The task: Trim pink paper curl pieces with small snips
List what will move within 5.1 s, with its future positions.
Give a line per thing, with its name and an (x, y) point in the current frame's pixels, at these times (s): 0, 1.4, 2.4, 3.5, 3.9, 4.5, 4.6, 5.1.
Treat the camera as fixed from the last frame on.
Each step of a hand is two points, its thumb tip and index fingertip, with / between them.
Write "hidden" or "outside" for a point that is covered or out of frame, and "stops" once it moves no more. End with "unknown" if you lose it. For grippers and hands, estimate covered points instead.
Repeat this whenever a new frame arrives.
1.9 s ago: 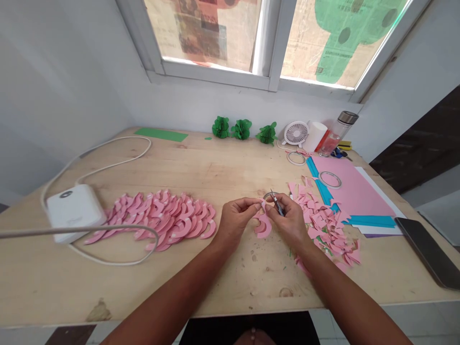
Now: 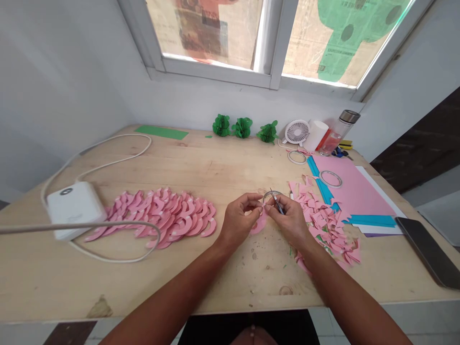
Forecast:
small blue-handled snips: (277, 204) (275, 202) (277, 202) (288, 197) (288, 197) (272, 205) (271, 205) (268, 206)
small stack of pink paper curls: (259, 220) (261, 219) (260, 219) (267, 215) (272, 212) (257, 199) (257, 198) (250, 192)
left hand: (265, 210)/(263, 200) (262, 211)/(263, 202) (263, 208)/(259, 200) (269, 214)/(269, 201) (270, 218)/(275, 218) (257, 200)/(260, 196) (258, 201)/(261, 196) (251, 196)/(254, 193)
right hand: (266, 207)/(267, 210) (266, 208)/(268, 210) (266, 206)/(268, 210) (277, 200)/(278, 203) (277, 199)/(279, 204) (270, 210)/(266, 205) stops

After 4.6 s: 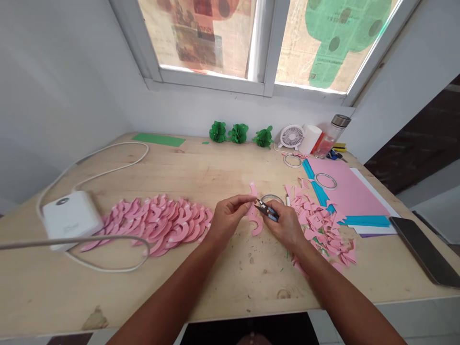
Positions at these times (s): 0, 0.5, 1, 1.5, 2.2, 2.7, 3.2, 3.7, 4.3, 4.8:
small blue-handled snips: (267, 209) (264, 210) (267, 205) (264, 207) (260, 208) (258, 210) (264, 204) (262, 204) (256, 211) (258, 215)
left hand: (253, 205)/(256, 200) (246, 200)/(249, 197) (252, 205)/(252, 209) (255, 208)/(258, 205) (255, 207)/(256, 206) (252, 208)/(253, 210) (245, 198)/(244, 199) (246, 200)/(250, 196) (247, 197)/(251, 195) (250, 200)/(253, 199)
right hand: (264, 216)/(262, 214) (264, 216)/(262, 213) (262, 211)/(266, 208) (260, 212)/(263, 207) stops

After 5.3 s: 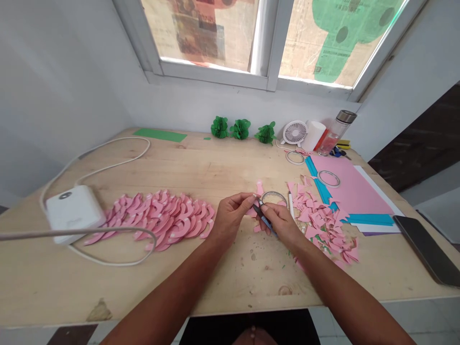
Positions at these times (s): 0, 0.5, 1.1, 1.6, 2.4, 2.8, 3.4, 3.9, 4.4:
small blue-handled snips: (261, 213) (261, 213) (261, 213) (261, 212) (265, 199) (261, 199) stops
small stack of pink paper curls: (257, 197) (258, 198) (257, 198) (258, 198) (251, 196) (253, 204) (252, 207) stops
right hand: (261, 206)/(259, 222) (262, 205)/(263, 225) (261, 204)/(262, 225) (262, 203)/(264, 225) (268, 204)/(265, 215) (265, 207)/(257, 200) (263, 208)/(255, 202) stops

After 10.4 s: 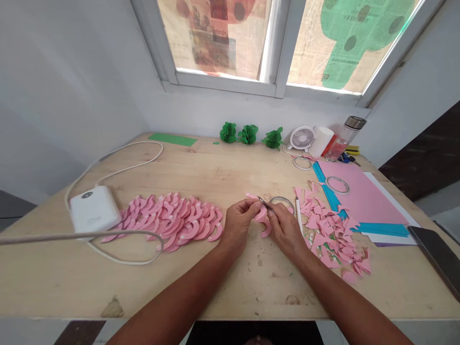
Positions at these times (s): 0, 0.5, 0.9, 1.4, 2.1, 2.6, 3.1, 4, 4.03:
small blue-handled snips: (266, 204) (266, 204) (266, 204) (274, 203) (280, 206) (279, 207) (281, 205) (274, 211) (273, 211)
left hand: (262, 204)/(264, 205) (261, 202)/(262, 207) (261, 202)/(262, 208) (265, 205)/(268, 210) (269, 210)/(272, 214) (269, 209)/(270, 214) (268, 208)/(269, 217) (266, 212)/(267, 208) (266, 211)/(267, 208)
right hand: (270, 213)/(261, 206) (270, 213)/(261, 208) (270, 212)/(261, 208) (273, 210)/(265, 205) (270, 212)/(269, 210) (270, 213)/(269, 212) (272, 211)/(271, 213) (263, 217)/(268, 224) (263, 217)/(267, 224)

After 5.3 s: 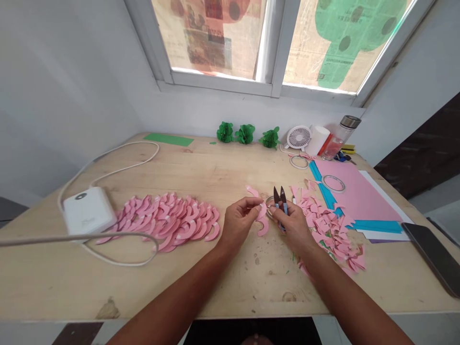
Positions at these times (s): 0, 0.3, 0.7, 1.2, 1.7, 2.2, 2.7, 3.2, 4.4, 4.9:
small blue-handled snips: (280, 204) (280, 204) (279, 204) (279, 205) (279, 205) (279, 205) (281, 204) (283, 204) (291, 204) (283, 208)
small stack of pink paper curls: (260, 206) (259, 206) (260, 206) (261, 208) (261, 208) (262, 210) (263, 213) (265, 215) (267, 208) (260, 205)
left hand: (263, 208)/(263, 204) (260, 207)/(262, 205) (261, 207)/(263, 202) (256, 203)/(256, 198) (254, 204)/(258, 203) (257, 207)/(262, 207) (259, 208)/(263, 207) (262, 211)/(267, 211) (255, 206)/(258, 204) (263, 206)/(263, 216)
right hand: (270, 208)/(270, 210) (270, 209)/(267, 208) (266, 209)/(267, 213) (267, 211)/(267, 213) (267, 211)/(267, 214) (267, 211)/(268, 215) (269, 211)/(268, 212) (271, 210)/(269, 210) (281, 209)/(279, 209) (269, 215)/(267, 213)

